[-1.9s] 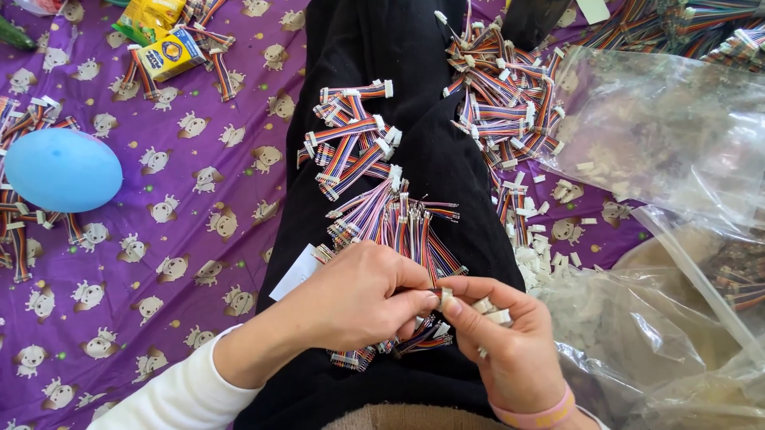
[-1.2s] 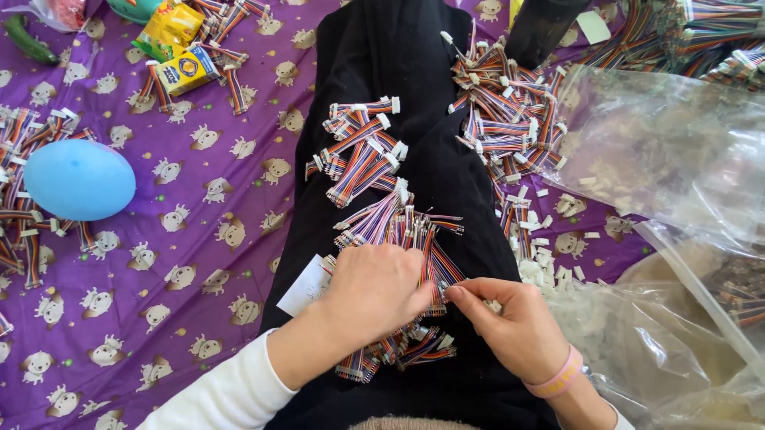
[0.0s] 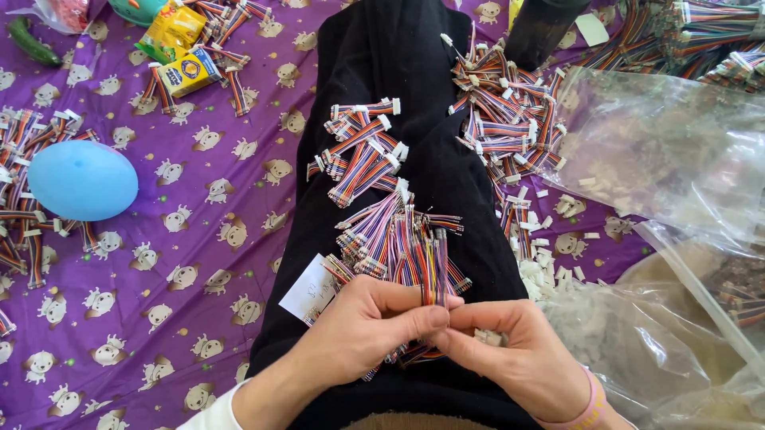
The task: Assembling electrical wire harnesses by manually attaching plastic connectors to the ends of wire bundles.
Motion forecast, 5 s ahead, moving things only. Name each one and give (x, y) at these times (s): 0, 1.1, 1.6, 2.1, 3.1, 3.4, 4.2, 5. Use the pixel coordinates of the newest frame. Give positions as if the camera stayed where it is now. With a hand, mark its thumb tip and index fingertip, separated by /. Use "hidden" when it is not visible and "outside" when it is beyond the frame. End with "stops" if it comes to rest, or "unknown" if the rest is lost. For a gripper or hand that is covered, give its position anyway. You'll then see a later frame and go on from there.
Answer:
multicolored ribbon cable: (433, 275) (419, 299) (434, 327) (420, 341) (412, 330) (414, 327) (419, 327) (426, 313)
handful of white plastic connectors: (488, 338) (498, 309) (488, 339) (488, 328) (501, 324) (499, 323) (499, 321) (507, 315)
white plastic connector: hidden hidden hidden (447, 307) (453, 321) (450, 318) (453, 322) (456, 306)
left hand: (439, 319)/(459, 307) (429, 302)/(444, 308) (448, 327)/(461, 336) (440, 339)/(447, 349) (423, 335)/(427, 349) (426, 331)/(423, 345) (428, 336)/(426, 351) (431, 300)/(423, 332)
right hand: (441, 341)/(426, 343) (499, 283)/(465, 277) (471, 309)/(442, 299) (462, 318)/(443, 298) (470, 332)/(454, 311) (467, 327)/(452, 307) (468, 327)/(453, 312) (467, 316)/(456, 296)

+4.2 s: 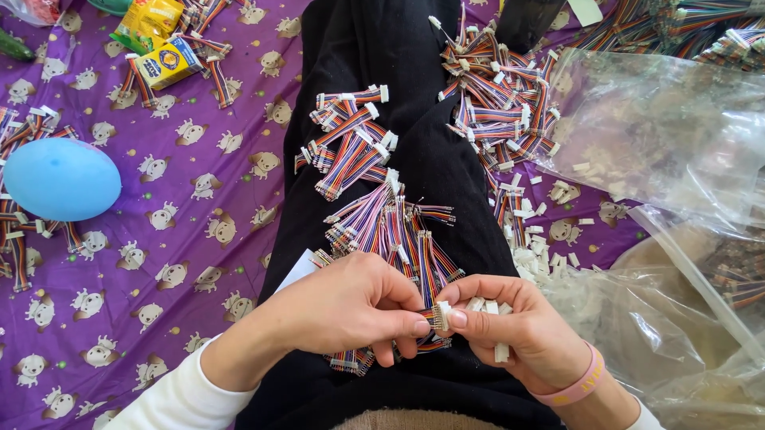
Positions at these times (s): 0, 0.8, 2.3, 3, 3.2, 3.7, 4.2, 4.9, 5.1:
multicolored ribbon cable: (409, 322) (415, 309) (422, 296) (425, 287) (417, 284) (409, 223) (355, 154) stops
multicolored ribbon cable: hidden hidden hidden hidden hidden (445, 285) (447, 275) (426, 299) (428, 332)
handful of white plastic connectors: (490, 313) (498, 307) (490, 306) (491, 300) (491, 299) (505, 290) (514, 311) (532, 338) (519, 329)
white plastic connector: (443, 315) (447, 299) (447, 291) (449, 287) (448, 285) (433, 225) (391, 159) stops
left hand: (417, 331)/(417, 346) (419, 295)/(412, 328) (427, 304)/(409, 333) (424, 289)/(418, 302) (428, 294)/(416, 305) (410, 230)/(406, 235) (432, 300)/(431, 304) (449, 274)/(473, 277) (463, 311)/(474, 324)
right hand: (459, 320)/(444, 305) (458, 309)/(446, 289) (452, 302)/(445, 286) (455, 295)/(445, 281) (454, 295)/(447, 280) (471, 266)/(458, 253) (478, 316)/(471, 318) (491, 296)/(472, 304) (482, 278)/(462, 277)

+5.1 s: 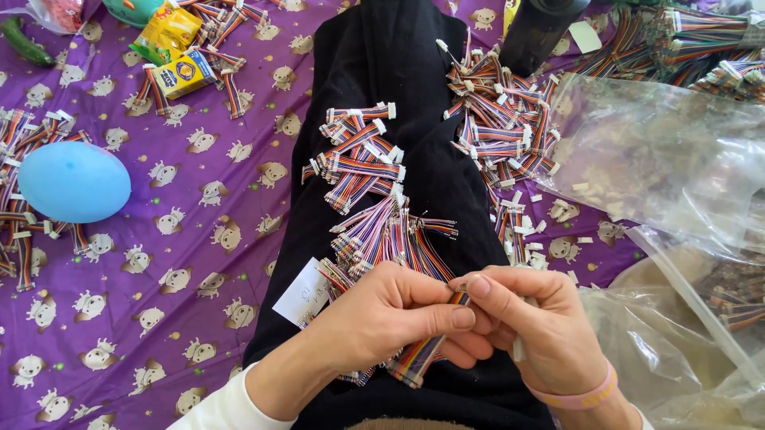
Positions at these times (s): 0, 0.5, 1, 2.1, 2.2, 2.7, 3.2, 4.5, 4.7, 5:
multicolored ribbon cable: (430, 340) (418, 343) (417, 304) (413, 323) (413, 321) (417, 322) (419, 322) (430, 309) (426, 313) (421, 316)
handful of white plastic connectors: (519, 340) (512, 337) (503, 314) (506, 312) stops
white plastic connector: hidden hidden (474, 291) (457, 312) (458, 313) (455, 315) (457, 316) (456, 303) stops
white plastic connector: hidden (495, 364) (459, 356) stops
left hand: (465, 321)/(475, 334) (455, 324)/(466, 340) (424, 295)/(440, 296) (430, 326)/(430, 336) (428, 325)/(431, 333) (427, 328)/(428, 340) (427, 326)/(429, 338) (424, 320)/(416, 323) (429, 323)/(433, 345) (425, 307)/(428, 332)
right hand: (483, 289)/(464, 287) (490, 294)/(456, 292) (496, 285)/(458, 267) (471, 322)/(454, 301) (471, 325)/(452, 303) (470, 325)/(450, 303) (474, 324)/(459, 307) (466, 316)/(455, 297) (461, 321)/(449, 304) (467, 320)/(454, 298)

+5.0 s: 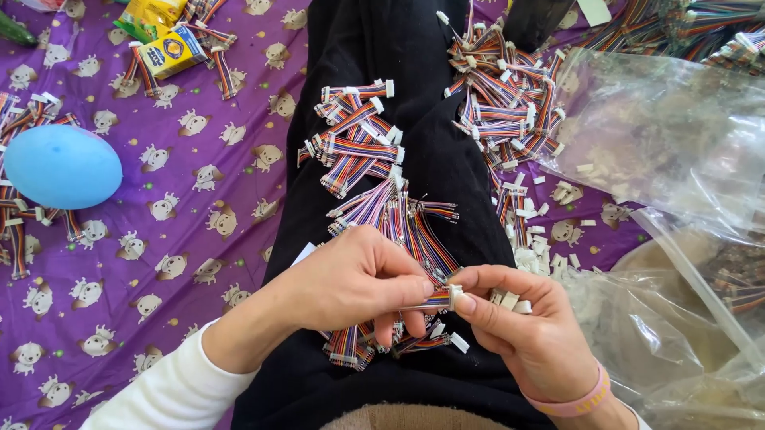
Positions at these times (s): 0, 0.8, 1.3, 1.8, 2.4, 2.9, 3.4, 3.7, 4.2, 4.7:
multicolored ribbon cable: (421, 303) (429, 292) (374, 188) (387, 196) stops
multicolored ribbon cable: hidden hidden (420, 283) (427, 275) (400, 333) (407, 326) (410, 357) (405, 365) (399, 359) (394, 350)
handful of white plastic connectors: (510, 302) (501, 308) (486, 314) (495, 338) (507, 328) (480, 319) (469, 323) (474, 326) (470, 313) (475, 298)
white plastic connector: (455, 296) (450, 292) (402, 178) (416, 200) stops
white plastic connector: hidden hidden hidden hidden hidden hidden hidden (434, 307) (455, 298) (433, 295)
left hand: (424, 294)/(427, 319) (430, 296)/(411, 327) (393, 196)/(397, 174) (428, 310)/(426, 316) (417, 311)/(443, 310) (423, 327)/(440, 323) (426, 357)/(437, 356) (425, 358)/(434, 362) (416, 355)/(424, 361) (412, 351)/(417, 353)
right hand: (468, 308)/(454, 286) (458, 299)/(450, 283) (448, 312)/(454, 308) (453, 332)/(431, 340) (468, 319)/(441, 320) (488, 275)/(434, 260) (455, 302)/(424, 278) (447, 304)/(422, 287) (442, 316)/(417, 284) (453, 301)/(436, 284)

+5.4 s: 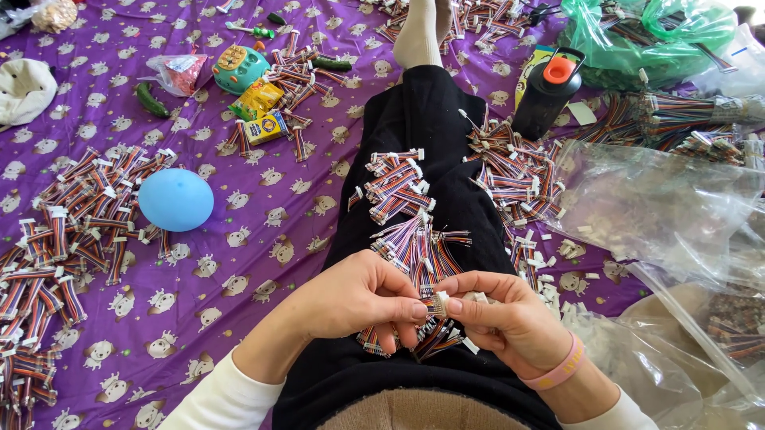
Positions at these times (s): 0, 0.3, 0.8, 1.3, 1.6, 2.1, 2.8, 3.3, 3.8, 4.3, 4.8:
multicolored ribbon cable: (412, 314) (415, 314) (415, 301) (421, 295) (419, 304) (418, 304) (420, 295) (425, 292) (423, 295) (424, 297) (416, 298)
handful of white plastic connectors: (477, 300) (477, 300) (479, 293) (476, 295) (476, 296) (477, 297) (498, 311) (492, 322) (494, 323) stops
white plastic connector: (441, 303) (440, 307) (443, 297) (439, 291) (441, 303) (442, 299) (455, 286) (455, 291) (451, 290) (448, 290) (444, 289)
left hand: (421, 315)/(415, 329) (417, 321)/(412, 334) (418, 305)/(417, 322) (424, 302)/(405, 325) (417, 311)/(414, 327) (420, 312)/(414, 328) (424, 303)/(418, 321) (433, 299)/(439, 310) (434, 301)/(443, 311) (434, 304)/(443, 313) (429, 306)/(433, 319)
right hand: (458, 306)/(443, 292) (455, 307)/(441, 294) (457, 298)/(446, 289) (447, 295)/(440, 287) (457, 303)/(442, 291) (459, 300)/(444, 290) (471, 284)/(456, 270) (463, 283)/(450, 281) (457, 293)/(448, 292) (460, 288)/(445, 286) (467, 298)/(447, 271)

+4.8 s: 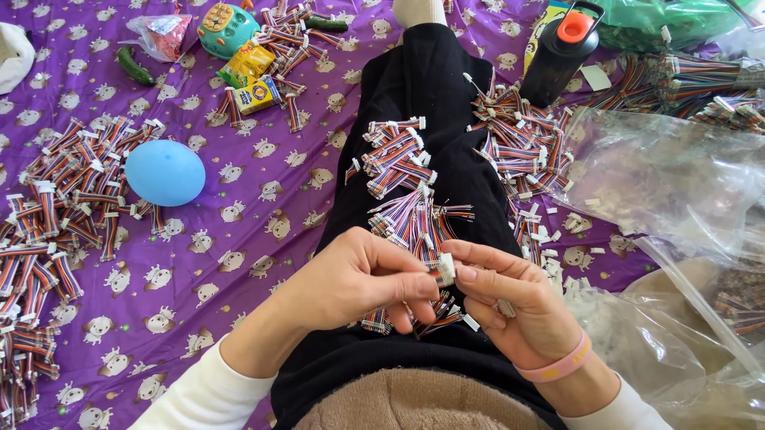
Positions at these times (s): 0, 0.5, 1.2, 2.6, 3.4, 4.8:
multicolored ribbon cable: (416, 278) (404, 282) (413, 301) (401, 297) (392, 306) (421, 293)
handful of white plastic connectors: (504, 307) (499, 291) hidden (495, 285) (490, 291) (492, 294)
white plastic connector: (446, 269) (460, 264) hidden (449, 285) (444, 299) (442, 290)
left hand: (430, 288)/(434, 302) (421, 275)/(428, 287) (432, 294)/(441, 306) (423, 295)/(424, 307) (418, 302)/(417, 313) (422, 296)/(414, 321)
right hand: (470, 278)/(449, 249) (474, 261)/(456, 243) (456, 287)/(440, 279) (465, 293)/(447, 272) (460, 304)/(446, 290) (449, 298)/(441, 282)

